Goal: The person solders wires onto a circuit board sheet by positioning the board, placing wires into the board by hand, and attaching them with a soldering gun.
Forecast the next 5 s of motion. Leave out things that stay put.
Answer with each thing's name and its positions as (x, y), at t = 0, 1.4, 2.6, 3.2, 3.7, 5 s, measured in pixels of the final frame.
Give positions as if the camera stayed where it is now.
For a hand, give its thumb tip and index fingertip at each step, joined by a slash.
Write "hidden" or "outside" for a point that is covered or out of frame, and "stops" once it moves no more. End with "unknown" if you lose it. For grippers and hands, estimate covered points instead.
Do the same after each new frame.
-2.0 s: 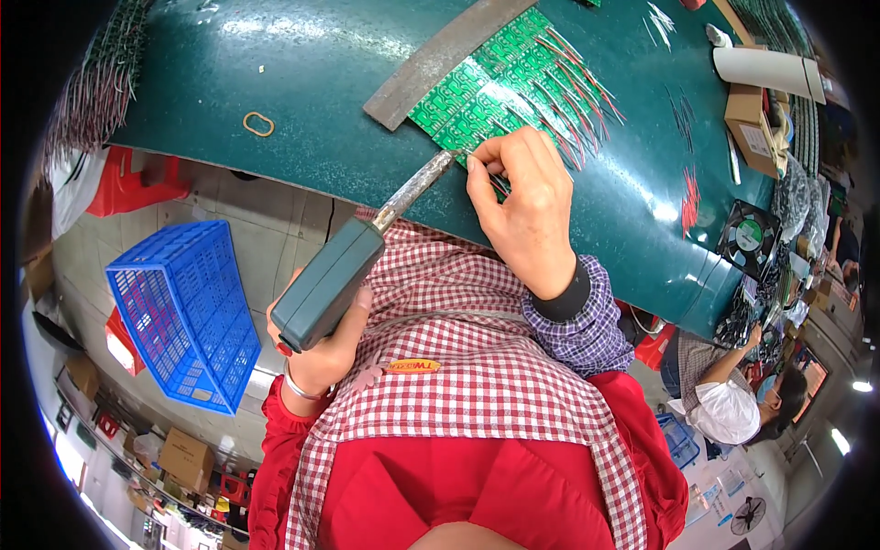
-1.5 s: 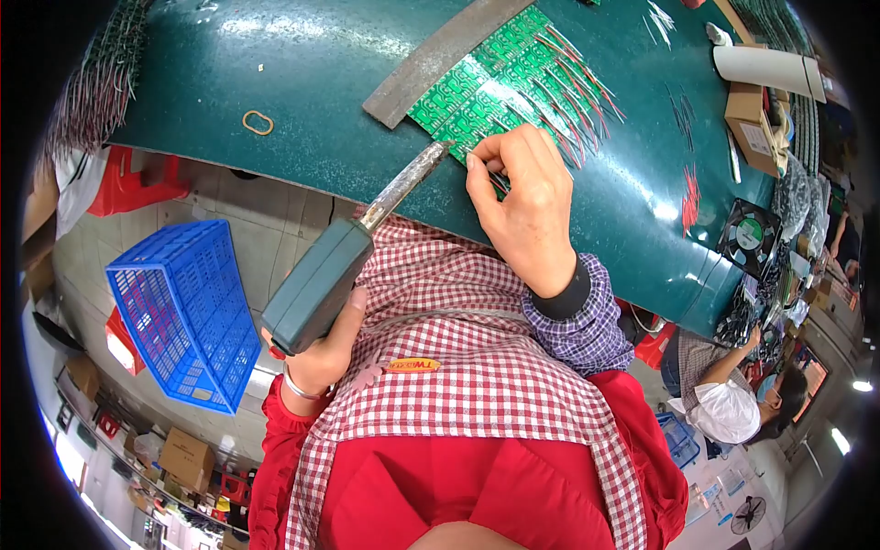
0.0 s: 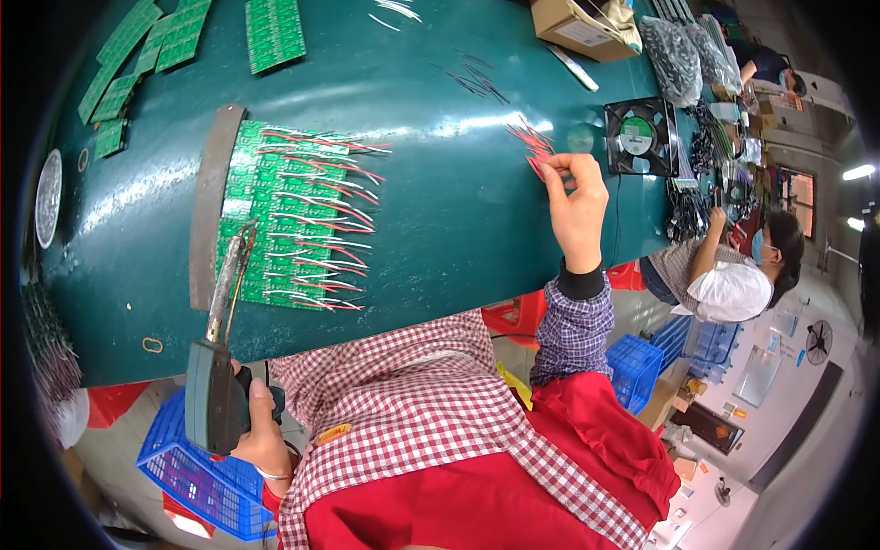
dark green soldering gun: (217, 368) (218, 372) (210, 350) (214, 317) (233, 319) (239, 335)
short red wire: (535, 166) (513, 164) (464, 132) (301, 161) (304, 178) hidden
left hand: (252, 382)/(232, 363) (259, 384)/(229, 364) (253, 369)/(217, 344) (254, 350)/(213, 318) (262, 343)/(242, 327) (271, 357)/(250, 341)
right hand: (549, 165)/(554, 161) (526, 167)/(533, 162) (472, 140)/(475, 135) (322, 172)/(310, 163) (323, 186)/(312, 177) unknown

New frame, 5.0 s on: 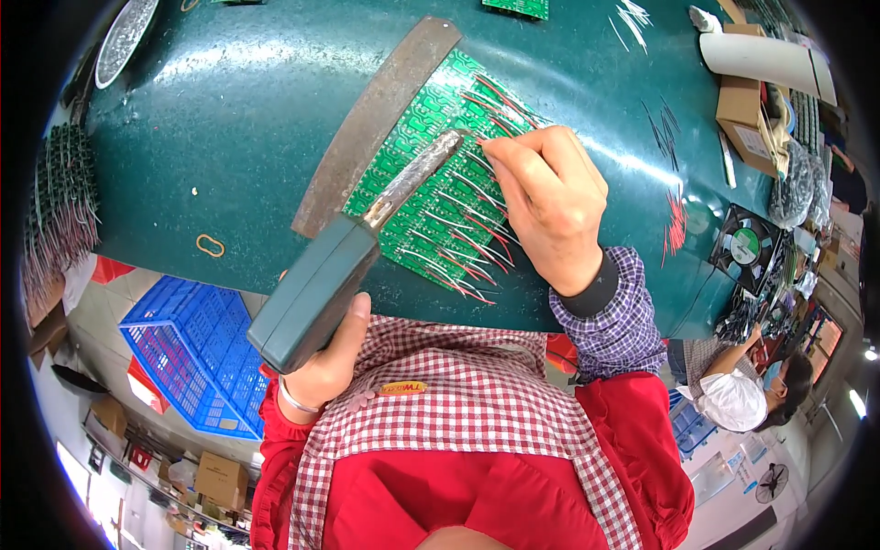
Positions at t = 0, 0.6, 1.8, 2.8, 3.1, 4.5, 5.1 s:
dark green soldering gun: (330, 268) (327, 270) (330, 283) (336, 280) (330, 284) (321, 295) (316, 294)
short red wire: hidden (483, 141) (467, 157) stops
left hand: (359, 304)/(343, 280) (358, 305)/(343, 278) (355, 317)/(339, 292) (360, 317)/(344, 294) (357, 318)/(340, 294) (351, 325)/(339, 304) (349, 324)/(335, 303)

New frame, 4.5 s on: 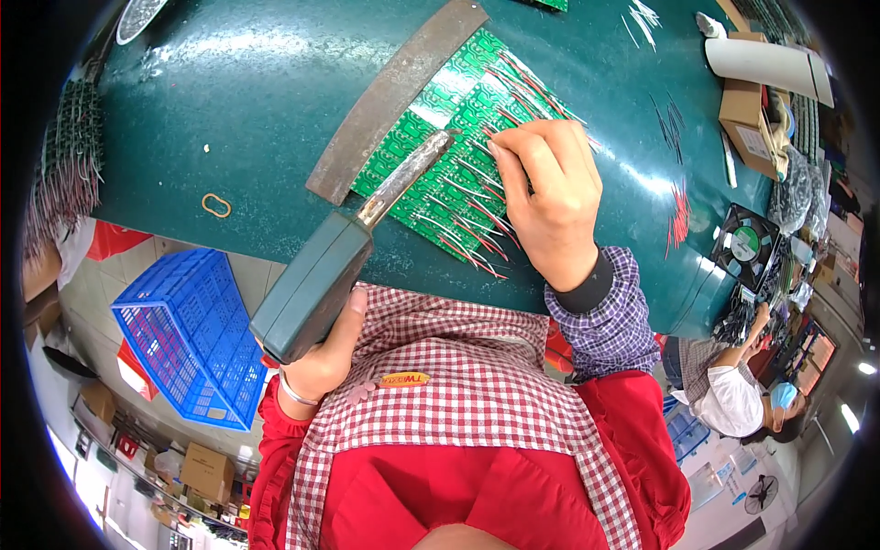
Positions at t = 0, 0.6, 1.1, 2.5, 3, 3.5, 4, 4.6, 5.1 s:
dark green soldering gun: (327, 264) (322, 262) (323, 261) (342, 261) (321, 266) (342, 261) (331, 269) (288, 227) hidden
left hand: (357, 298)/(345, 274) (354, 295)/(342, 272) (353, 292)/(341, 272) (364, 297)/(351, 273) (355, 303)/(336, 274) (360, 295)/(352, 275) (359, 302)/(348, 282) (318, 253)/(292, 235) (120, 73)/(107, 81)
right hand: (502, 150)/(507, 142) (510, 151)/(514, 148) (507, 143)/(516, 139) (492, 159)/(497, 152) (491, 157)/(497, 152) (491, 156)/(497, 151) (493, 156)/(500, 154) (496, 160)/(501, 151) (514, 164)/(523, 161)

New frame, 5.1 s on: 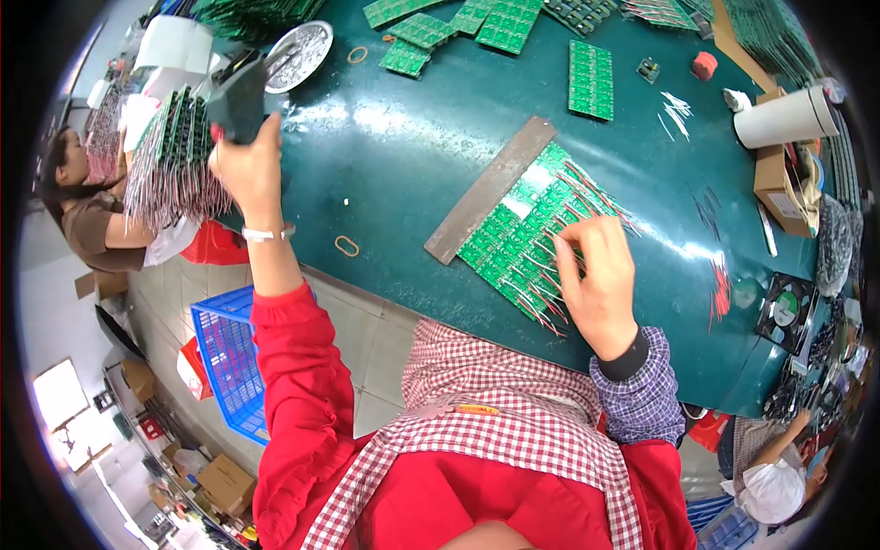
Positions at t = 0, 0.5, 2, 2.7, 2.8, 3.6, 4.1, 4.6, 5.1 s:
dark green soldering gun: (245, 92) (346, 224) (377, 283) (403, 299) (403, 299) (415, 307) (406, 311) (410, 308) (404, 312)
short red wire: hidden (706, 302) (564, 248) (542, 243) (538, 243) (534, 238) stops
left hand: (271, 114)/(257, 115) (375, 270)/(348, 215) (411, 325)/(393, 285) (422, 338)/(407, 303) (422, 339)/(408, 304) (433, 342)/(423, 324) (426, 344)/(415, 319) stops
right hand: (570, 243)/(575, 241) (712, 304)/(715, 306) (583, 255)/(590, 249) (551, 254)/(552, 247) (549, 253)/(549, 247) (543, 248)/(548, 248) stops

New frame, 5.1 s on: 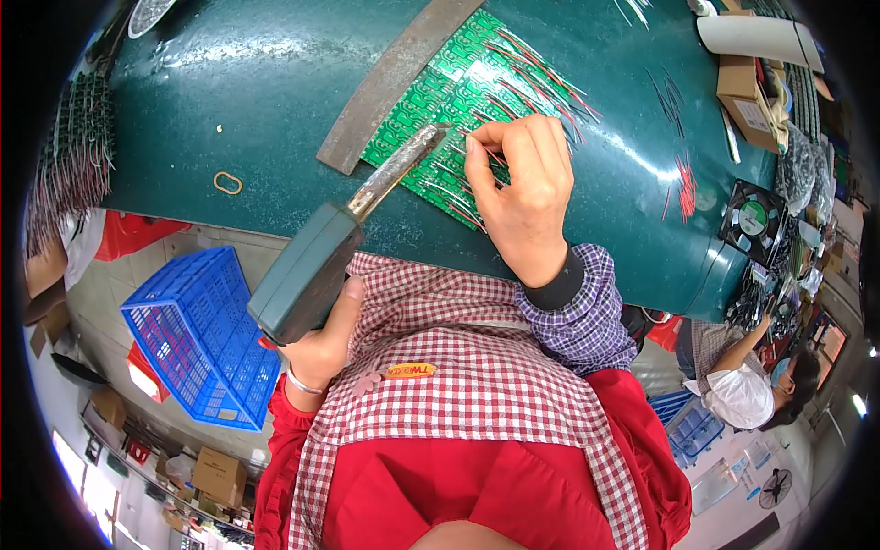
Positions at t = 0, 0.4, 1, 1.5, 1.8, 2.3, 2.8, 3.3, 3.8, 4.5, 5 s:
dark green soldering gun: (318, 253) (313, 253) (276, 249) (264, 247) (278, 234) (262, 244) (284, 257) (323, 259) (328, 258) (309, 268) (276, 260)
short red wire: (665, 202) (665, 202) (665, 202) (665, 202) (665, 202) (656, 191) (492, 163) (450, 155) (451, 153) (451, 153) hidden
left hand: (352, 285)/(332, 256) (346, 284)/(323, 250) (317, 271)/(299, 241) (313, 266)/(293, 237) (326, 263)/(298, 228) (307, 267)/(288, 238) (329, 288)/(294, 251) (352, 292)/(335, 271) (356, 294)/(341, 277) (343, 297)/(320, 267) (320, 285)/(298, 252)

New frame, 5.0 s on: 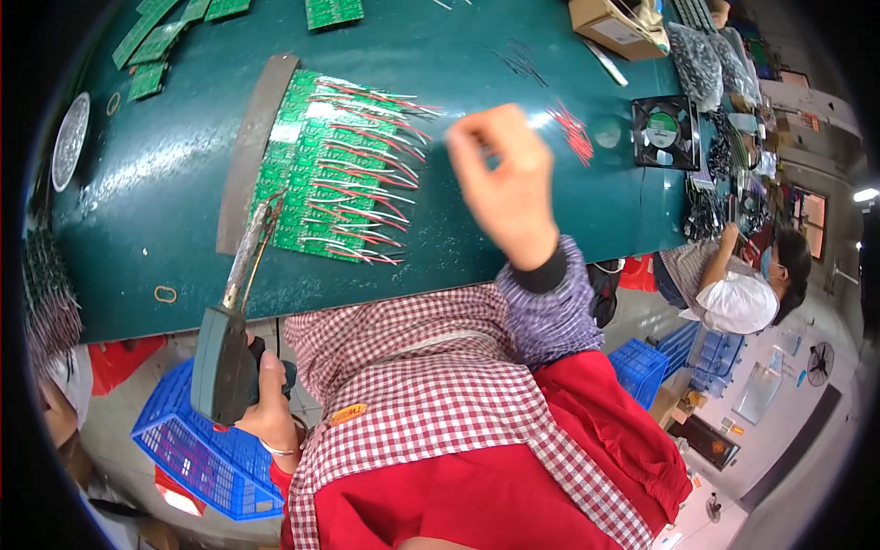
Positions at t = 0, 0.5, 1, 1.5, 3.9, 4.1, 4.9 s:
dark green soldering gun: (224, 346) (226, 342) (241, 343) (260, 350) (272, 351) (262, 358) (44, 247)
short red wire: hidden (550, 103) (442, 122) (320, 216) (318, 214) (319, 215) (325, 224)
left hand: (266, 356)/(240, 334) (268, 352)/(244, 333) (283, 359)/(254, 340) (294, 368)/(272, 354) (301, 369)/(281, 354) (299, 373)/(274, 357) (72, 239)/(70, 249)
right hand: (462, 138)/(468, 138) (559, 101)/(563, 104) (458, 128)/(461, 122) (335, 221)/(336, 217) (332, 220)/(333, 217) (333, 220)/(334, 217) (343, 228)/(341, 225)

